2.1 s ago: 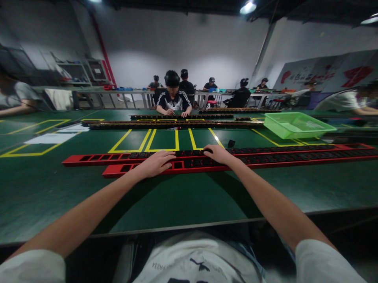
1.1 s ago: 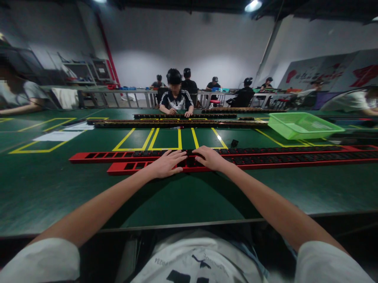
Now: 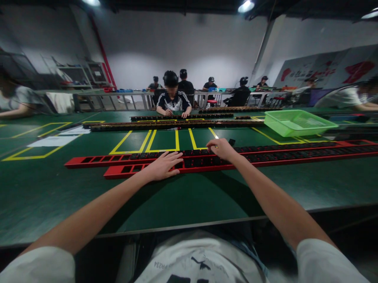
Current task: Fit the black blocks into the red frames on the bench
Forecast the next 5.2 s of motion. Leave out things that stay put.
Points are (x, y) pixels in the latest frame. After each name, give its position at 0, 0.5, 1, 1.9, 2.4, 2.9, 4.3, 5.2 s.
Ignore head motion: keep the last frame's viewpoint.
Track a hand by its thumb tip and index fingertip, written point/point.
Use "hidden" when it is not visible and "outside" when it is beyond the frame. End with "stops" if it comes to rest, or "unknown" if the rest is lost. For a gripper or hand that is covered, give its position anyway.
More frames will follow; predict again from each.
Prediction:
long red frame with black blocks: (207, 153) (207, 153) (206, 153) (179, 155) stops
left hand: (180, 172)/(184, 161) (179, 172)/(184, 161) (179, 172)/(184, 160) (180, 171)/(182, 155) (178, 163)/(178, 154) (176, 162)/(176, 154) (184, 160)/(184, 155) (185, 159)/(185, 154)
right hand: (211, 146)/(205, 148) (219, 148)/(214, 147) (229, 155)/(224, 150) (192, 159)/(191, 154) (196, 154)/(195, 151) (196, 154)/(195, 152) (196, 154)/(195, 152) (197, 155)/(191, 155)

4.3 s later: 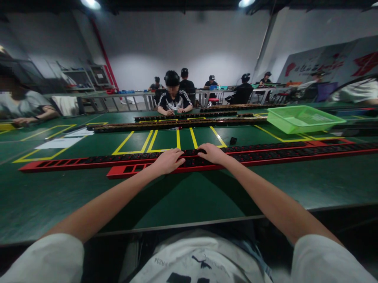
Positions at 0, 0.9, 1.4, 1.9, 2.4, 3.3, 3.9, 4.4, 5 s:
long red frame with black blocks: (180, 154) (180, 154) (180, 154) (180, 154) (180, 154) (179, 154) (160, 156) stops
right hand: (197, 154)/(196, 152) (198, 154)/(192, 154) (201, 152)/(195, 152) (207, 151)/(200, 154) (215, 149)/(208, 154) (232, 154)/(226, 150) (208, 156)/(206, 152) (206, 154)/(202, 150) (199, 156)/(194, 151)

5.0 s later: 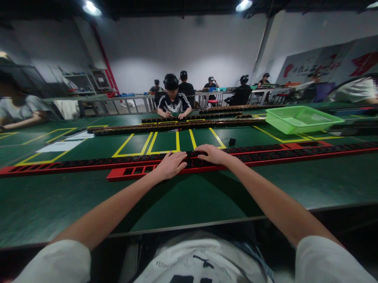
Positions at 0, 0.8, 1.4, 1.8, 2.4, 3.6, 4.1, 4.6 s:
right hand: (198, 157)/(193, 152) (196, 158)/(193, 153) (196, 158)/(193, 153) (197, 157)/(193, 150) (198, 157)/(198, 155) (209, 150)/(204, 153) stops

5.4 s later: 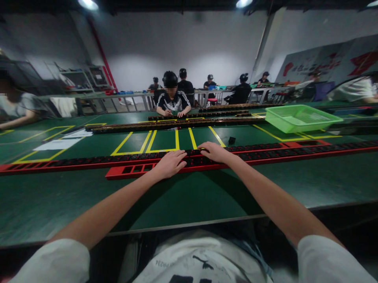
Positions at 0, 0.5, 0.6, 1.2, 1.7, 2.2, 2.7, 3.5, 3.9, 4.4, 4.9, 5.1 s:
long red frame with black blocks: (157, 156) (157, 156) (157, 156) (159, 156) (159, 155) (142, 155) (143, 155) (150, 156) stops
left hand: (188, 162)/(189, 154) (188, 162)/(190, 154) (188, 162)/(189, 154) (188, 162)/(190, 154) (188, 161)/(190, 152) (188, 161)/(189, 153) (191, 156)/(191, 152) (196, 171)/(196, 161) (195, 157)/(193, 152) (197, 157)/(194, 151) stops
right hand: (203, 152)/(198, 149) (201, 154)/(193, 152) (202, 152)/(195, 150) (235, 153)/(230, 149) (230, 152)/(226, 149) (214, 153)/(214, 150) (213, 153)/(214, 150) (220, 164)/(214, 156) (215, 153)/(213, 150) stops

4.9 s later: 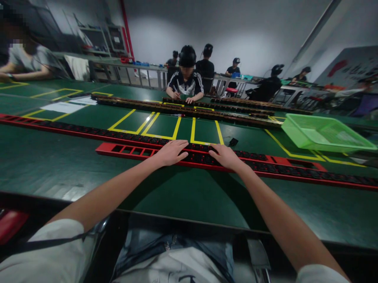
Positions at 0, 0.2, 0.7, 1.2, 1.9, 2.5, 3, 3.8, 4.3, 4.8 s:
left hand: (188, 153)/(190, 143) (189, 153)/(190, 143) (196, 151)/(197, 145) (198, 154)/(201, 148) (196, 159)/(201, 152) (196, 158)/(199, 154) (196, 156)/(199, 154) (196, 156)/(198, 153) stops
right hand: (209, 150)/(209, 146) (209, 151)/(209, 147) (209, 151)/(208, 145) (209, 151)/(207, 145) (209, 150)/(207, 145) (204, 150)/(202, 147) (204, 152)/(199, 146) (203, 151)/(200, 146) (206, 151)/(204, 148) (211, 150)/(206, 148)

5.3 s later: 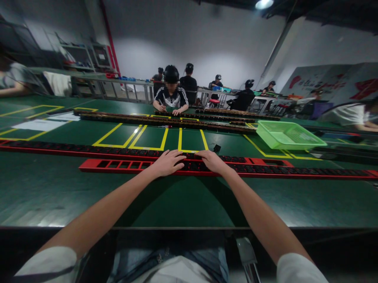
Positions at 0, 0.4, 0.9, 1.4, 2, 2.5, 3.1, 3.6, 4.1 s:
right hand: (202, 157)/(194, 154) (207, 153)/(200, 152) (211, 156)/(202, 157) (219, 154)/(210, 157) (219, 155)/(212, 156) (219, 154)/(212, 155) (220, 154)/(212, 155) (225, 154)/(220, 155) (229, 152)/(222, 154)

